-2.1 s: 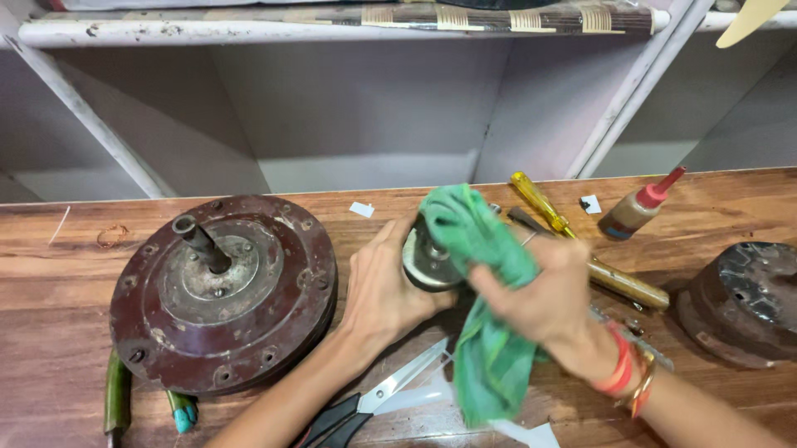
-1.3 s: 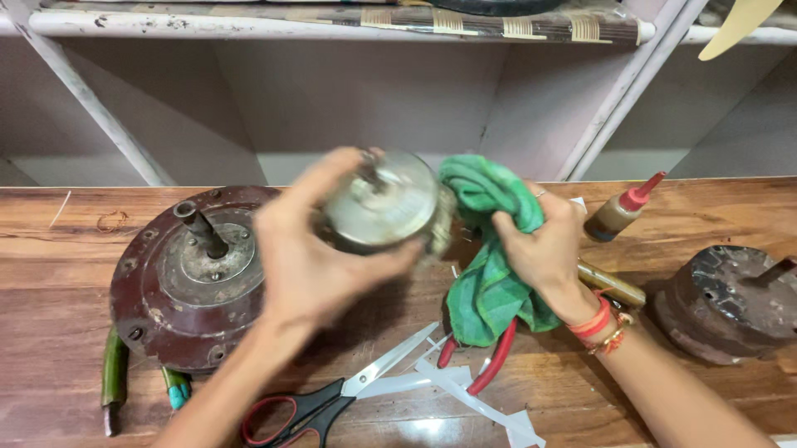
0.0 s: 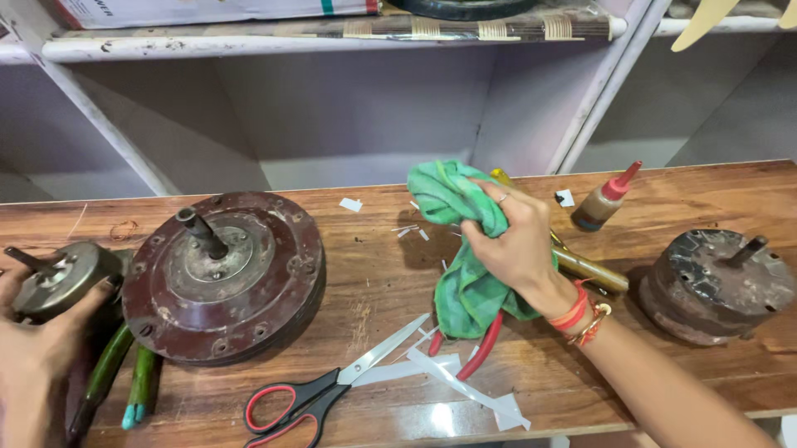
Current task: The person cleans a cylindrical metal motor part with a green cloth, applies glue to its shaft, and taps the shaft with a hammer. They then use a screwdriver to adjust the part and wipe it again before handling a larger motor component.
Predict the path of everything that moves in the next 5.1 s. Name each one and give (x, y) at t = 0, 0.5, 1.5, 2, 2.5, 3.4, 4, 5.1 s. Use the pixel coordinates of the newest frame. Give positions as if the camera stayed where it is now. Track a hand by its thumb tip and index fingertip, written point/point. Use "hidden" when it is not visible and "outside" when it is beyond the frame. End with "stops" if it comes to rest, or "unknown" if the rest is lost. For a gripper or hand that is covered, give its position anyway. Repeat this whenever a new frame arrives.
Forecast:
green cloth: (473, 249) (774, 177) (636, 234) stops
rusty brown motor with shaft: (715, 286) (715, 286) (721, 282) (435, 251) (432, 250) (424, 237) (422, 237) (415, 238)
right hand: (469, 216)/(468, 175) (678, 186)/(766, 95) (688, 292)/(731, 258) (423, 298)/(447, 190) (476, 230)/(464, 173) (426, 290)/(441, 193) (429, 283)/(464, 186) (415, 299)/(461, 196)

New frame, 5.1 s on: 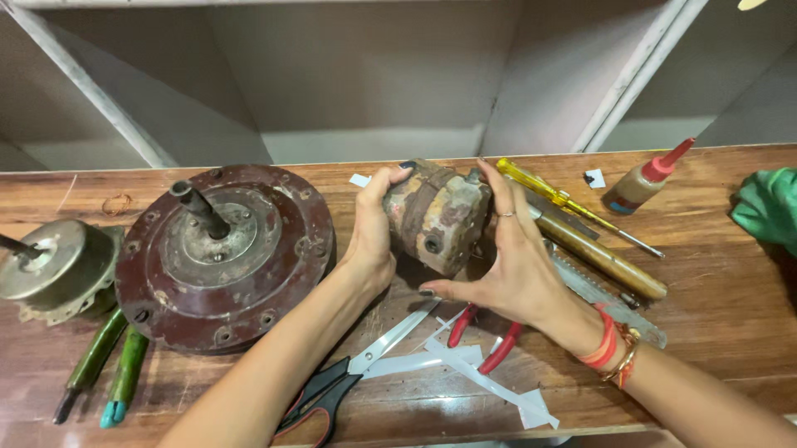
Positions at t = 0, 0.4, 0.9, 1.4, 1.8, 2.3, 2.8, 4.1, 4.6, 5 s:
rusty brown motor with shaft: (432, 214) (429, 213) (426, 211) (424, 213) (424, 212) (422, 209) (419, 209) stops
right hand: (431, 281)/(488, 166) (450, 278)/(444, 202) (452, 286)/(446, 202) (455, 281)/(446, 209) (460, 262)/(437, 212) (460, 276)/(441, 209) (456, 284)/(452, 203) (466, 285)/(458, 203) (467, 279)/(463, 202) (464, 279)/(450, 207)

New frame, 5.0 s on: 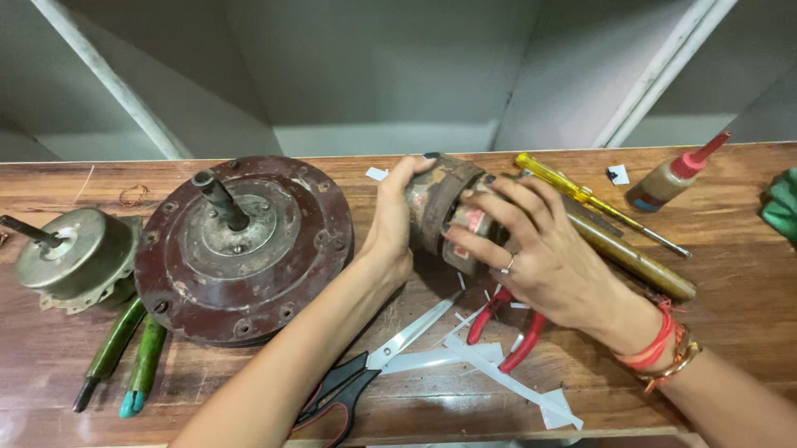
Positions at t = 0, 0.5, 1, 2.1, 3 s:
rusty motor end cover: (481, 228) (486, 232) (490, 242) (534, 210) (526, 219)
left hand: (425, 161)/(445, 174) (426, 159)/(445, 172) (419, 158)/(444, 173) (456, 177)/(409, 150) (448, 183)/(442, 153)
right hand: (486, 274)/(476, 198) (478, 288)/(477, 205) (490, 281)/(467, 221) (584, 225)/(518, 155) (536, 242)/(508, 163)

